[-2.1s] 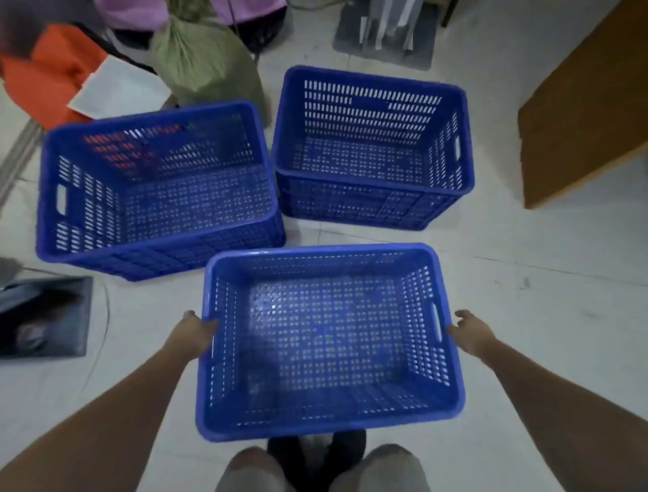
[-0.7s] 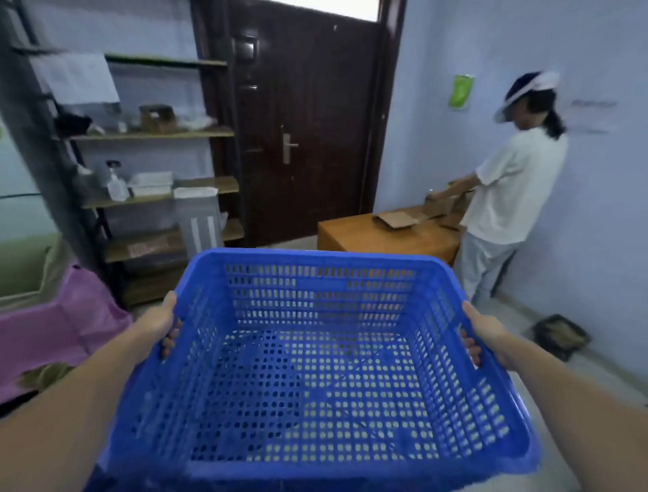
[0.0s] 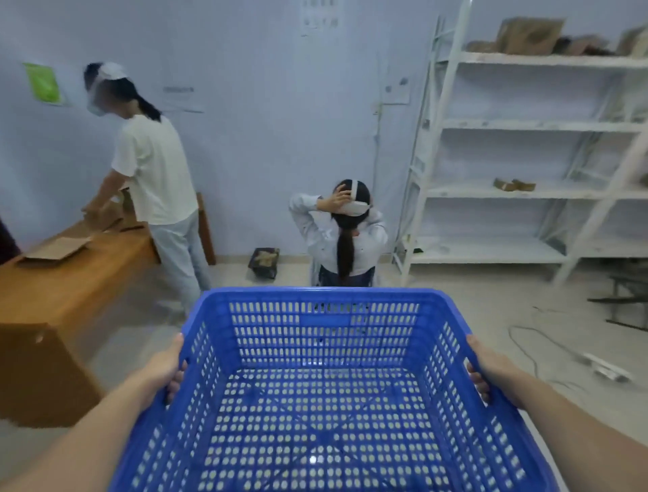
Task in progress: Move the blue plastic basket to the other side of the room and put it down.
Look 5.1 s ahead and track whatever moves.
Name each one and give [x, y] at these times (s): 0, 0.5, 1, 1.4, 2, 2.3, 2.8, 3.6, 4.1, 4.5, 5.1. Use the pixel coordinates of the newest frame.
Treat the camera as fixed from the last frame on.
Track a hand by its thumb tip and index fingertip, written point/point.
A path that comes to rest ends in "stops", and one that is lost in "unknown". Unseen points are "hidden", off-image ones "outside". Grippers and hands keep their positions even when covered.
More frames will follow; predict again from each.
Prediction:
blue plastic basket: [326, 406] [504, 419] [508, 355] [512, 309] [516, 264] [522, 247] [548, 242] [581, 235] [591, 260] [581, 292] [569, 308]
left hand: [181, 334]/[180, 368] [388, 299]/[386, 325] [425, 260]/[421, 278] [451, 232]/[447, 245] [464, 209]/[461, 220] [476, 199]/[472, 207] [516, 196]/[509, 204] [558, 193]/[551, 200] [573, 218]/[568, 225] [571, 248]/[563, 254] [559, 263]/[554, 267]
right hand: [468, 337]/[476, 371] outside outside outside [631, 259]/[621, 272] [621, 244]/[609, 256] [639, 243]/[625, 251] outside/[646, 239] outside outside/[633, 296] [632, 312]/[617, 318]

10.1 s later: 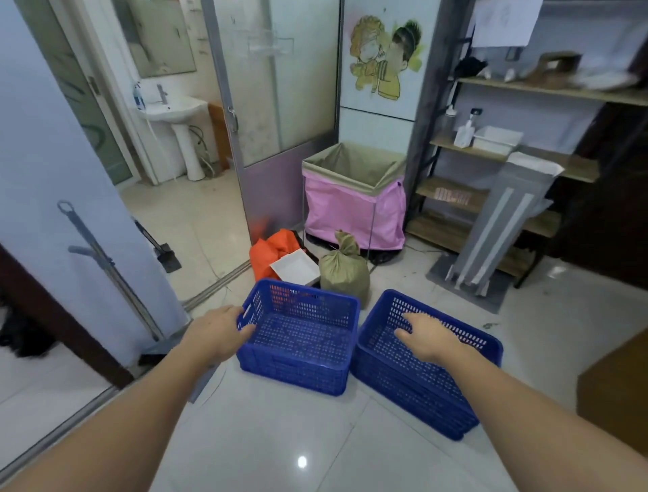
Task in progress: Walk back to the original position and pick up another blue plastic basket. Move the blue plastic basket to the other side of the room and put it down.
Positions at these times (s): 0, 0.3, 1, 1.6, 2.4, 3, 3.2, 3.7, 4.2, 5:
blue plastic basket: [299, 336] [299, 336] [299, 336] [299, 335] [301, 276] [338, 227] [343, 243] [317, 398] outside hidden
left hand: [256, 322]/[244, 309] [267, 277]/[257, 271] [259, 274]/[254, 276] [248, 307]/[241, 312] [241, 234]/[237, 244] [292, 153]/[283, 168] [321, 152]/[308, 165] [394, 230]/[370, 248] outside unknown
right hand: [398, 329]/[407, 312] [372, 296]/[382, 288] [337, 296]/[349, 304] [351, 325]/[361, 328] [367, 263]/[371, 268] [424, 209]/[408, 228] [424, 251]/[396, 265] outside unknown

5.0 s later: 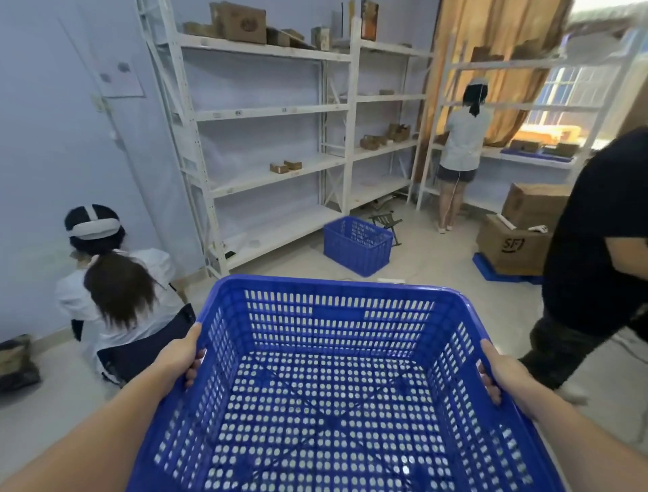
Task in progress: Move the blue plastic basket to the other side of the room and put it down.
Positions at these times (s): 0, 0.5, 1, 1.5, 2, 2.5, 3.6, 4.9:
blue plastic basket: [336, 398] [326, 286] [320, 223] [332, 191] [339, 176] [348, 182] [357, 202] [360, 202]
left hand: [201, 323]/[198, 357] [238, 252]/[237, 271] [261, 201]/[261, 214] [287, 175]/[287, 186] [306, 164]/[305, 172] [326, 169]/[324, 177] [339, 190]/[338, 196] [342, 189]/[341, 195]
right hand: [482, 342]/[484, 376] [422, 260]/[421, 279] [394, 212]/[392, 226] [387, 189]/[385, 199] [386, 178]/[382, 186] [388, 188]/[381, 194] [390, 204]/[383, 209] [391, 203]/[384, 209]

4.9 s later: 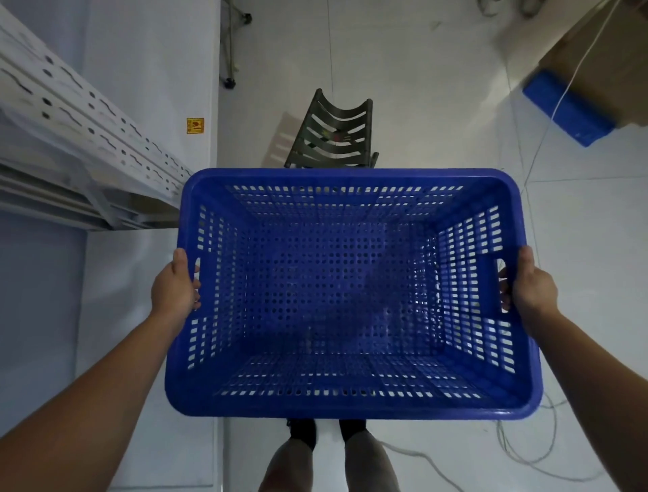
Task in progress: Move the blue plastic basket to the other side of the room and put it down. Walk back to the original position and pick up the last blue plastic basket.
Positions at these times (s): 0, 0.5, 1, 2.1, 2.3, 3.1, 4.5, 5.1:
left hand: [178, 249]/[200, 273] [183, 248]/[166, 255] unknown
right hand: [527, 244]/[501, 283] [518, 248]/[538, 250] unknown

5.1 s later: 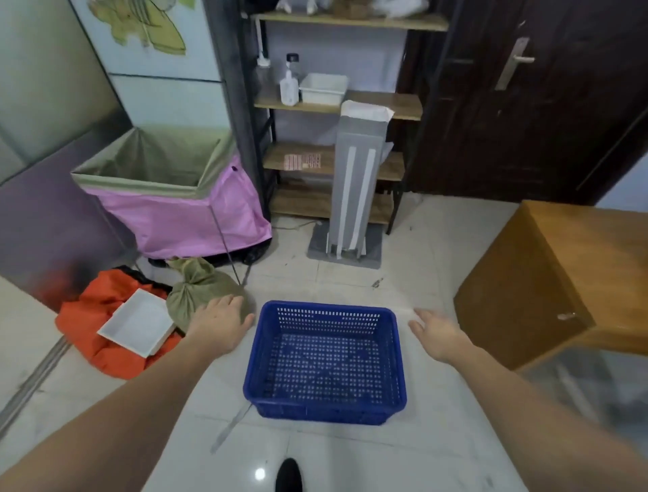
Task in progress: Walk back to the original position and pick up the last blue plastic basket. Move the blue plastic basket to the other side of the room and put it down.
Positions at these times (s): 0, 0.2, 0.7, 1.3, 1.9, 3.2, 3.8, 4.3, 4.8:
blue plastic basket: [326, 362] [326, 362] [326, 362] [330, 348] [354, 236] hidden hidden hidden hidden
left hand: [252, 310]/[240, 298] [261, 305]/[248, 299] [266, 341]/[255, 348] [261, 304]/[256, 320] [249, 123]/[237, 153] unknown
right hand: [412, 317]/[418, 307] [401, 314]/[408, 310] [390, 351]/[402, 350] [411, 331]/[411, 336] [517, 202]/[517, 220] unknown

